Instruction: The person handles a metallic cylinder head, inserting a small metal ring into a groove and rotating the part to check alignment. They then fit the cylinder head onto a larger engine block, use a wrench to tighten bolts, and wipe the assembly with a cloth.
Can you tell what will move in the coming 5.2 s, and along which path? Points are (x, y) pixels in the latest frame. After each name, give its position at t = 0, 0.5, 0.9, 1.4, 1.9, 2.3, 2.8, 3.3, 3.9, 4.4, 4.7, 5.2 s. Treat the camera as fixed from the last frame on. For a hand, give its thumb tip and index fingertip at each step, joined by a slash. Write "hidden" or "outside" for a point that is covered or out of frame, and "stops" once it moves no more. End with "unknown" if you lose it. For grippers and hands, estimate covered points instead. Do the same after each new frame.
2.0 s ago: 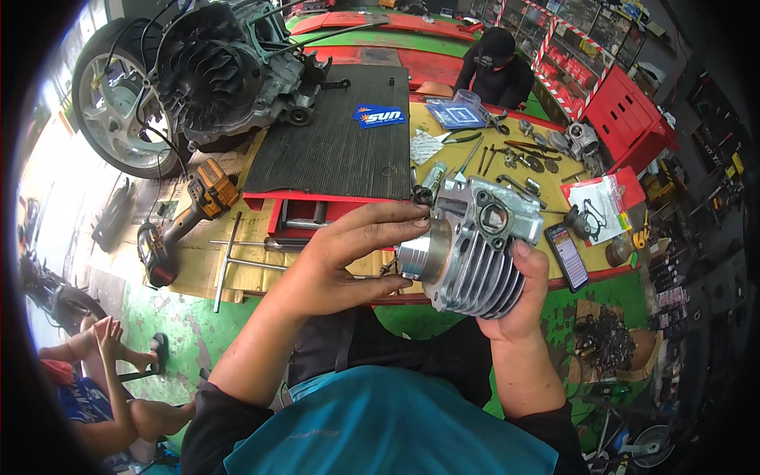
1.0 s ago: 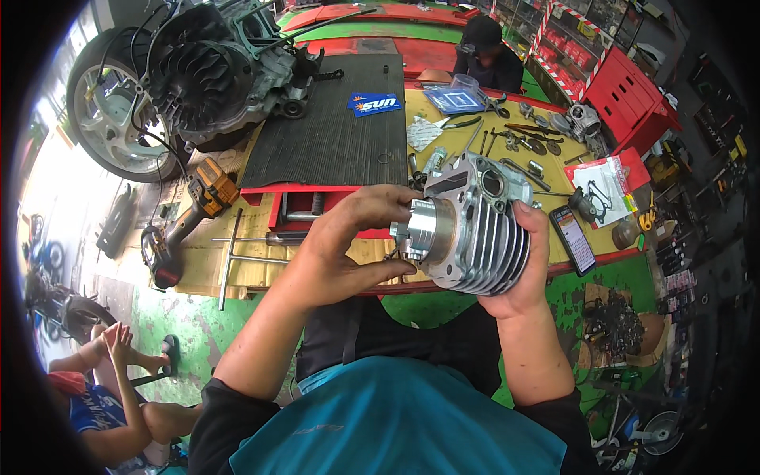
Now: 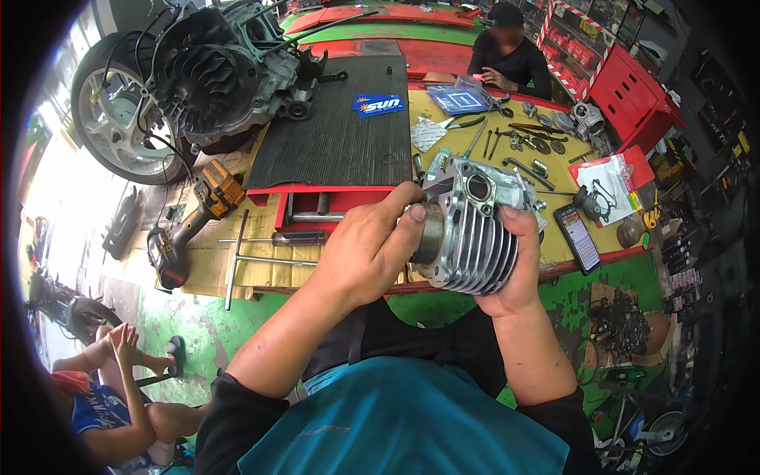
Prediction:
finned silver engine cylinder: (473, 229) (471, 231) (468, 230) (473, 248) (467, 261) (466, 261) (469, 263) (473, 262) (473, 257) (471, 254) (477, 247) (470, 250)
shiny metal piston: (410, 227) (406, 229) (405, 228) (420, 239) (425, 241) (425, 241) (427, 246) (420, 251) (426, 249) (422, 250) (426, 244) (415, 249)
left hand: (420, 210)/(416, 203) (420, 218)/(415, 201) (422, 214)/(414, 205) (432, 262)/(430, 199) (435, 249)/(424, 218) (431, 245)/(426, 218) (439, 277)/(430, 207) (410, 289)/(414, 228) (405, 290)/(412, 250) (395, 288)/(413, 257) (406, 277)/(413, 247) (397, 244)/(404, 201)
right hand: (513, 208)/(465, 197) (509, 209)/(463, 199) (508, 209)/(461, 198) (523, 217)/(462, 204) (515, 227)/(446, 222) (515, 228)/(447, 222) (521, 231)/(452, 222) (523, 237)/(456, 224) (522, 233)/(466, 222) (519, 231)/(468, 219) (528, 228)/(471, 210) (519, 230)/(470, 217)

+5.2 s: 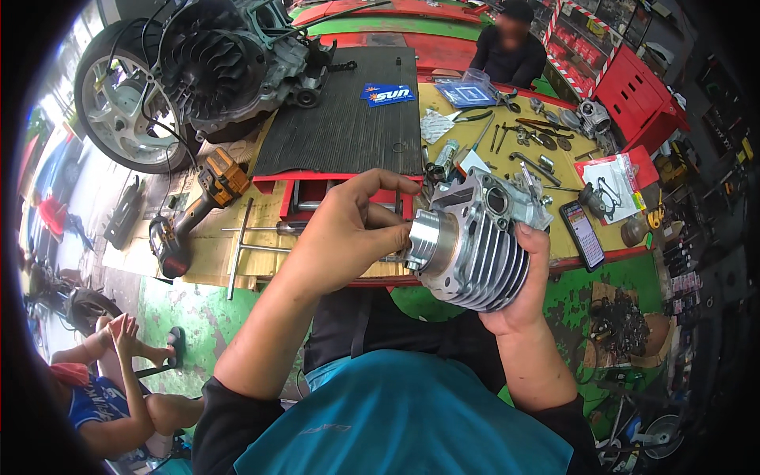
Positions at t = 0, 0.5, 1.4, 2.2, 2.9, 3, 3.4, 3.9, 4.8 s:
shiny metal piston: (424, 240) (418, 254) (426, 229) (417, 238) (411, 240) (415, 236) (413, 227) (411, 229) (436, 231)
left hand: (405, 234)/(413, 191) (400, 255)/(429, 201) (450, 249)/(431, 232) (435, 247)/(406, 257) (426, 258)/(403, 258) (428, 253)/(404, 255) (422, 225)/(398, 245) (423, 219)/(399, 243) (395, 260)/(423, 229)

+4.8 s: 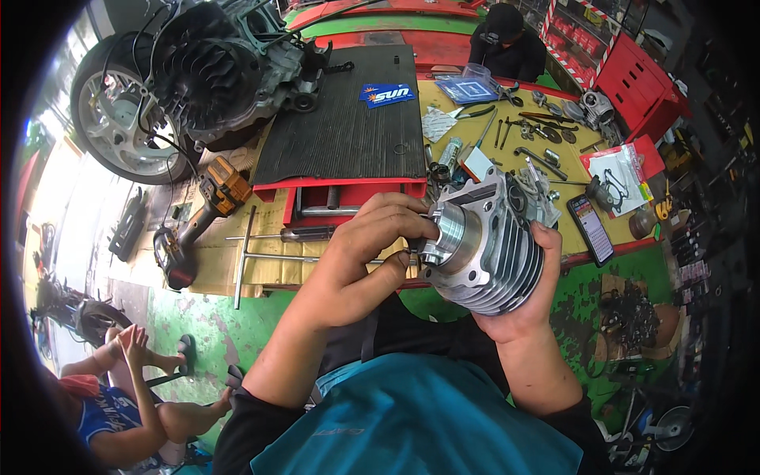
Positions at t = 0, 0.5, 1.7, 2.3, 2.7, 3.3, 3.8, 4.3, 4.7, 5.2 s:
finned silver engine cylinder: (489, 245) (486, 245) (477, 253) (473, 255) (479, 253) (476, 257) (471, 256) (477, 255) stops
shiny metal piston: (441, 235) (434, 242) (423, 249) (419, 245) (421, 248) (421, 250) (419, 248) (418, 251) (427, 249) (427, 252)
left hand: (399, 266)/(428, 233) (420, 229)/(418, 214) (449, 275)/(447, 201) (431, 260)/(439, 199) (451, 283)/(449, 198) (441, 274)/(447, 223) (437, 271)/(440, 226) (432, 279)/(437, 199) (406, 231)/(396, 203) (400, 252)/(422, 207)
right hand: (540, 223)/(487, 206) (539, 225)/(491, 204) (532, 223)/(465, 204) (522, 227)/(460, 210) (529, 225)/(466, 204) (524, 234)/(469, 214) (518, 234)/(469, 218) (526, 231)/(467, 210) (533, 230)/(478, 211) (535, 231)/(484, 206)

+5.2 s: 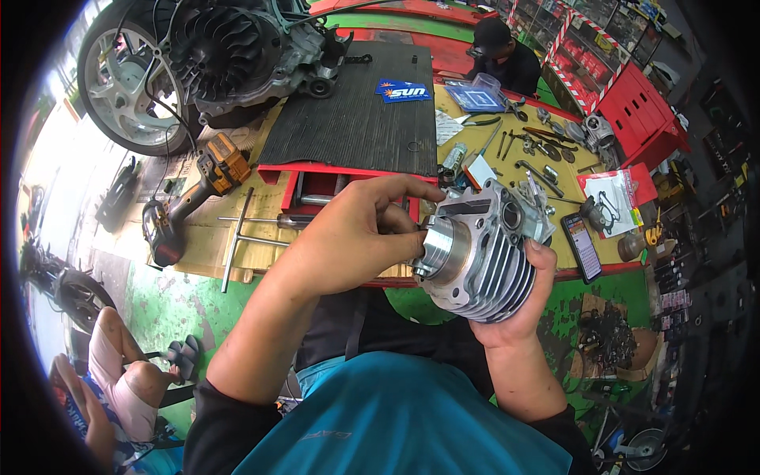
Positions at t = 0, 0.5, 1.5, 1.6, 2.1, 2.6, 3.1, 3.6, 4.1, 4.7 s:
finned silver engine cylinder: (482, 254) (480, 252) (500, 251) (500, 252) (503, 262) (488, 266) (473, 268) (470, 267) (486, 250) (510, 243)
shiny metal piston: (433, 251) (431, 248) (465, 257) (467, 259) (463, 277) (434, 280) (422, 286) (421, 276) (450, 234) (492, 190)
left hand: (407, 248)/(432, 206) (406, 242)/(432, 199) (450, 309)/(455, 257) (453, 316)/(458, 258) (450, 330)/(447, 268) (429, 324)/(432, 255) (417, 294)/(415, 267) (421, 271)/(416, 258) (427, 256)/(429, 223) (468, 243)/(481, 173)
right hand: (538, 240)/(490, 212) (537, 239)/(491, 211) (559, 242)/(508, 206) (559, 243)/(506, 207) (561, 260)/(497, 194) (542, 257)/(488, 201) (523, 242)/(465, 218) (518, 243)/(462, 226) (537, 226)/(483, 208) (568, 212)/(492, 184)

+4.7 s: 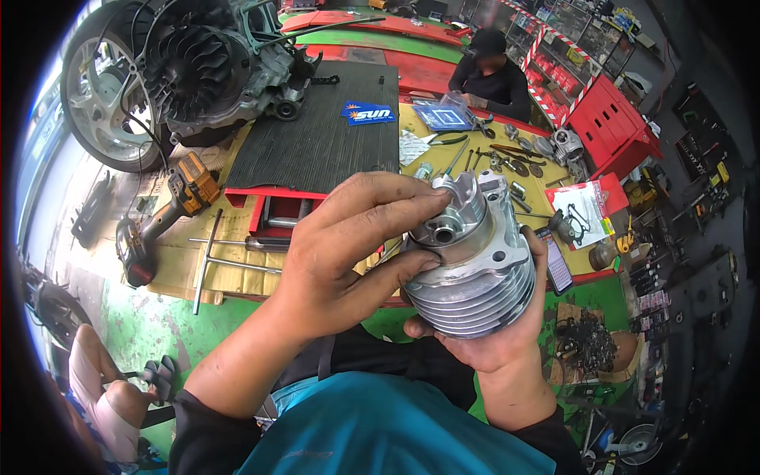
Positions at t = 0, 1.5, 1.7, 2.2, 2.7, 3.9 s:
finned silver engine cylinder: (473, 264) (461, 264) (459, 268) (458, 270) (460, 267) (446, 267)
shiny metal piston: (450, 214) (394, 253) (384, 260) (376, 269) (390, 257) (378, 255)
left hand: (428, 266)/(438, 198) (410, 242)/(419, 218) (399, 248)/(402, 240) (398, 264)/(389, 253) (419, 263)/(411, 222) (400, 250)/(399, 227)
right hand: (532, 230)/(454, 206) (507, 263)/(463, 219) (500, 274)/(469, 217) (507, 284)/(470, 205) (509, 276)/(471, 210) (496, 268)/(448, 227)

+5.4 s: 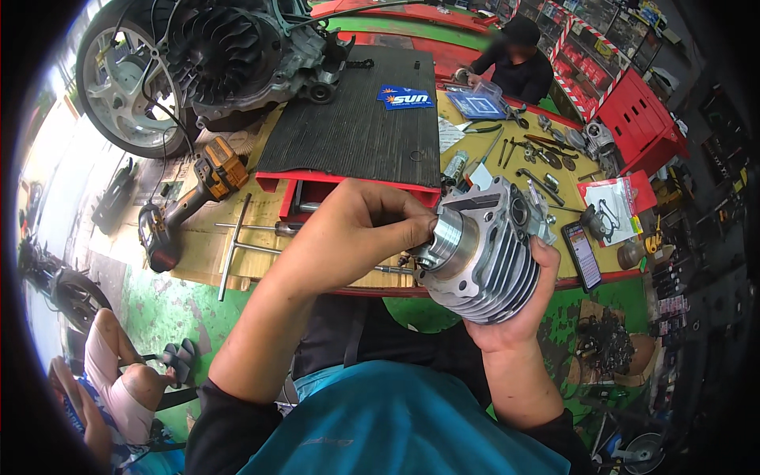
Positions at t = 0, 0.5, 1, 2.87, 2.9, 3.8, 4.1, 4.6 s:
shiny metal piston: (439, 240) (438, 237) (435, 250) (418, 249) (418, 249) (416, 243) (426, 245) (446, 250)
left hand: (429, 226)/(425, 232) (422, 224)/(426, 198) (414, 245)/(442, 195) (439, 250)/(429, 224) (439, 248)/(429, 224) (432, 241)/(426, 220) (405, 215)/(414, 206) (432, 241)/(429, 245)
right hand: (543, 238)/(493, 210) (543, 238)/(494, 209) (544, 242)/(497, 209) (536, 276)/(496, 213) (535, 276)/(493, 216) (531, 262)/(484, 221) (536, 251)/(491, 219) (550, 247)/(500, 213)

